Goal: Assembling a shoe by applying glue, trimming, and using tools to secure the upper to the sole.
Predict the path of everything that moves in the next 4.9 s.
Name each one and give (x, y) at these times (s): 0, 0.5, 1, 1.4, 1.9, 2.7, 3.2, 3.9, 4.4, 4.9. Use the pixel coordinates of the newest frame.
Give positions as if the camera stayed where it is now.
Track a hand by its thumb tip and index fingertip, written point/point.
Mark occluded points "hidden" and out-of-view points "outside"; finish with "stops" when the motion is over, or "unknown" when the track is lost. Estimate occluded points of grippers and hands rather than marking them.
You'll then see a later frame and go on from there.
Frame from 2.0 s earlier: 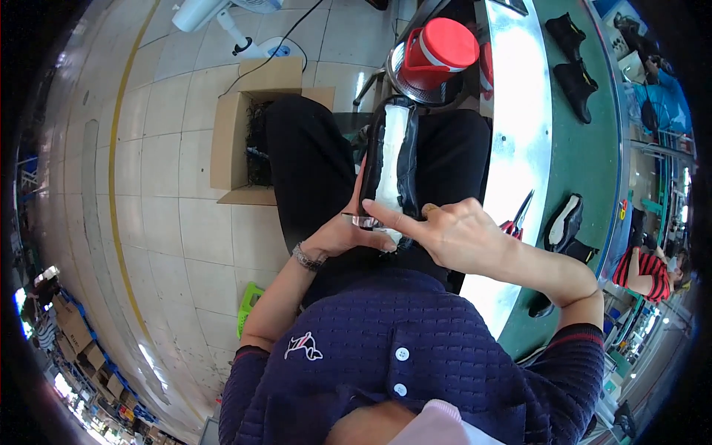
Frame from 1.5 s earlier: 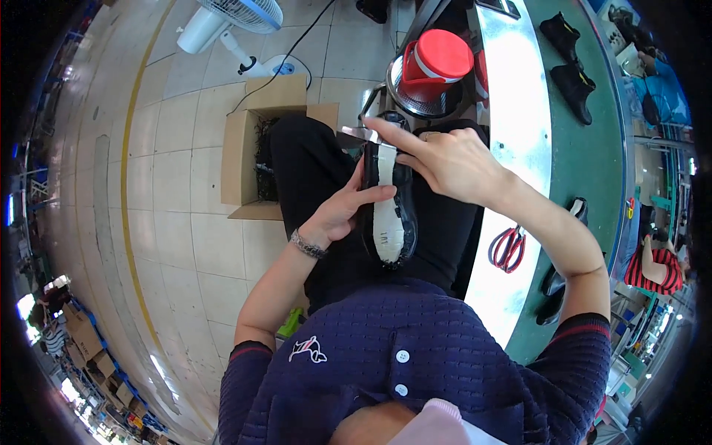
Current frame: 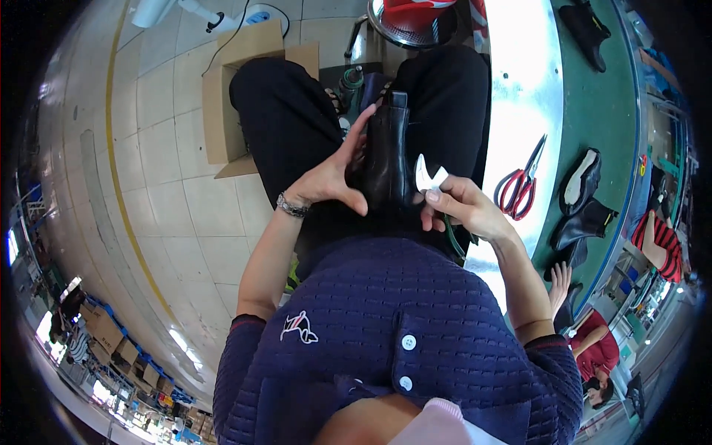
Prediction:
black leather ankle boot on a last: (386, 156) (382, 161) (367, 173) (453, 140) (441, 136) (549, 107) (593, 127) (592, 138) stops
black leather ankle boot on a last: (586, 32) (586, 32) (586, 32) (586, 32) (586, 32) (586, 32) (586, 32) (578, 46) (600, 107) (424, 124)
green-handled lasting pliers: (441, 200) (434, 212) (517, 141) (524, 139) stops
left hand: (375, 205)/(367, 107) (404, 140)/(385, 129) (383, 209)/(358, 98) (452, 255)/(503, 109) (434, 118)/(432, 65) (457, 76)/(449, 43) (420, 113)/(423, 103) (403, 116)/(400, 105) (478, 135)/(478, 64) (414, 184)/(402, 84)
right hand: (425, 195)/(419, 207) (405, 195)/(438, 230) (512, 144)/(516, 138) (481, 113)/(426, 114) (477, 112)/(401, 131) (544, 114)/(570, 89) (592, 113)/(593, 103) (568, 21)/(575, 28) (655, 104)/(650, 97) (503, 60)/(498, 43)

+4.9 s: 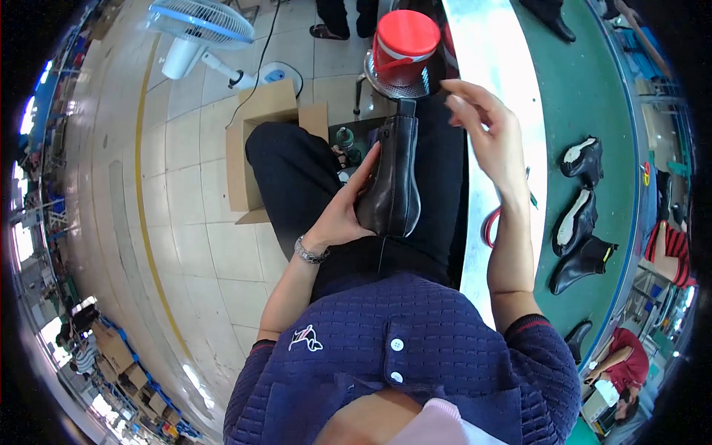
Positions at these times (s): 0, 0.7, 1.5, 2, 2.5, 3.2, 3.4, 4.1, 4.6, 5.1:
black leather ankle boot on a last: (392, 178) (319, 196) (360, 178) (365, 175) (363, 175) (354, 182) (356, 179) (352, 178) (360, 177) (351, 171)
green-handled lasting pliers: (531, 197) (506, 172) (381, 137) (382, 130) (345, 111) (357, 121) (459, 119) (491, 141) stops
red-handled scissors: (493, 224) (493, 224) (493, 224) (493, 224) (493, 224) (493, 224) (493, 224) (508, 207) (373, 189) (377, 202)
left hand: (389, 232)/(373, 144) (306, 179)/(315, 172) (332, 125)/(328, 111) (329, 137)/(336, 113) (328, 138)/(336, 114) (321, 127)/(322, 109) (324, 131)/(337, 103) (318, 126)/(321, 103) (338, 138)/(335, 134) (312, 144)/(315, 146)
right hand: (454, 107)/(451, 91) (504, 168)/(505, 163) (381, 149)/(380, 116) (391, 151)/(382, 107) (380, 125)/(353, 74) (381, 142)/(363, 90) (446, 136)/(460, 99) (504, 229)/(513, 228) (421, 247)/(399, 242) (389, 221)/(393, 244)

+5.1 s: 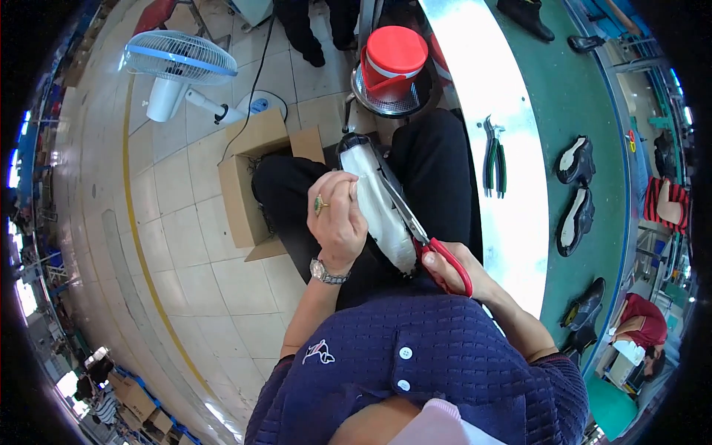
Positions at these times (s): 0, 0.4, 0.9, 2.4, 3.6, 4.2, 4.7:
black leather ankle boot on a last: (379, 207) (389, 202) (389, 202) (393, 133) (401, 142) (399, 140) (402, 135)
green-handled lasting pliers: (493, 155) (493, 155) (493, 155) (469, 144) (460, 121) (456, 120) (442, 120)
red-handled scissors: (424, 241) (492, 225) (513, 203) stops
left hand: (347, 189)/(348, 190) (331, 180)/(333, 166) (343, 180)/(340, 172) (413, 98)/(395, 96) (416, 162)/(414, 122) (415, 156)/(411, 117) (421, 153)/(412, 116)
right hand: (425, 251)/(426, 269) (477, 221)/(476, 225) (487, 223)/(497, 203) (463, 149)/(447, 123) (464, 128)/(465, 92) (458, 131)/(460, 93) (447, 135)/(445, 98)

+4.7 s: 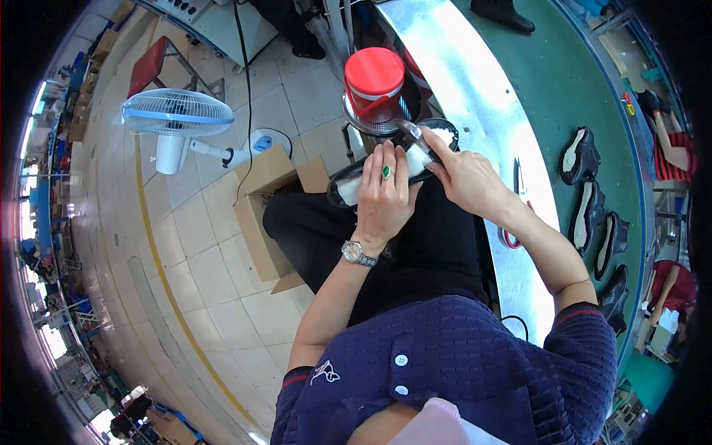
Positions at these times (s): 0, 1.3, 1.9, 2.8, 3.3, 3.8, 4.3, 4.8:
black leather ankle boot on a last: (395, 166) (392, 162) (390, 162) (384, 159) (377, 160) (358, 226) stops
green-handled lasting pliers: (427, 147) (416, 128) (404, 140) (370, 159) (362, 140) (384, 202) (360, 238) (370, 245)
left hand: (414, 182)/(398, 149) (388, 188)/(377, 152) (388, 185)/(378, 156) (362, 197)/(348, 161) (361, 200)/(314, 150) (358, 248)/(331, 223) (335, 249)/(333, 244) (328, 229)/(340, 207)
right hand: (434, 162)/(425, 124) (426, 171)/(411, 125) (415, 169)/(400, 123) (391, 184)/(373, 138) (388, 160)/(364, 123) (394, 236)/(370, 190) (389, 249)/(354, 222) (398, 253)/(357, 228)

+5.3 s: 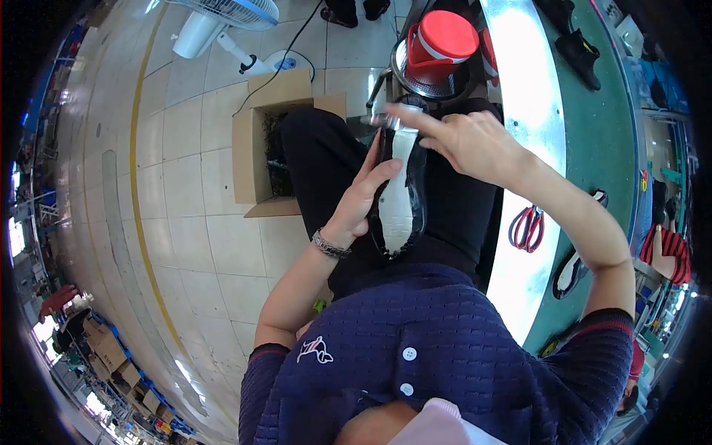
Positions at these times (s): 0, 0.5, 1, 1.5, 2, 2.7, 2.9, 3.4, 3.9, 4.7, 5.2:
green-handled lasting pliers: (403, 126) (392, 134) (400, 156) (417, 206) (405, 218) (391, 202) (393, 204) (401, 200) (393, 258) (404, 132) (503, 164)
left hand: (396, 161)/(385, 134) (392, 165)/(383, 138) (397, 181)/(382, 138) (353, 177)/(385, 161) (384, 188)/(377, 154) (400, 209)/(374, 154) (402, 215)/(379, 157) (378, 205)/(375, 169) (410, 242)/(399, 203) (406, 188)/(385, 143) (415, 209)/(386, 139)
right hand: (423, 141)/(389, 96) (425, 156)/(391, 111) (426, 176)/(396, 134) (454, 209)/(413, 186) (454, 193)/(397, 201) (439, 204)/(380, 174) (431, 210)/(382, 178) (426, 215)/(390, 174) (422, 255)/(363, 276) (423, 151)/(381, 116) (502, 162)/(500, 140)

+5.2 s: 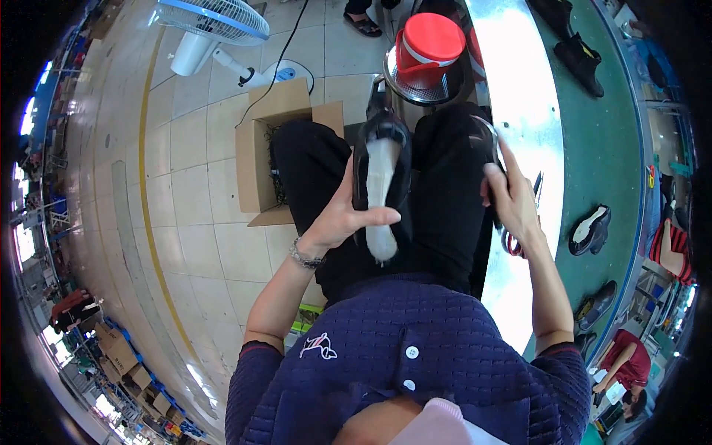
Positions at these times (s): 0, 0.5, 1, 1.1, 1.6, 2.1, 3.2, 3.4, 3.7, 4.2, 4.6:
black leather ankle boot on a last: (382, 184) (403, 206) (403, 217) (404, 216) (406, 208) (439, 215) (513, 183) (596, 170) (604, 171) (597, 165) (597, 165)
black leather ankle boot on a last: (580, 63) (580, 63) (580, 63) (580, 63) (580, 63) (580, 63) (580, 63) (580, 63) (580, 63) (586, 74) (585, 82)
green-handled lasting pliers: (492, 167) (451, 255) (443, 265) (444, 265) (450, 230) (528, 190) stops
left hand: (397, 216)/(373, 146) (402, 257)/(381, 171) (413, 210)/(396, 182) (416, 208)/(395, 184) (419, 203)/(398, 173) (440, 288)/(429, 165) (487, 149)/(476, 124) (505, 189)/(522, 110) unknown
right hand: (491, 165)/(490, 142) (446, 248)/(437, 255) (424, 254)/(434, 282) (424, 254)/(443, 283) (441, 230)/(452, 240) (499, 184)/(490, 172) (499, 201)/(492, 169) (560, 189)/(573, 152) (595, 184)/(596, 162) (574, 59)/(585, 55) (596, 76)/(593, 79)

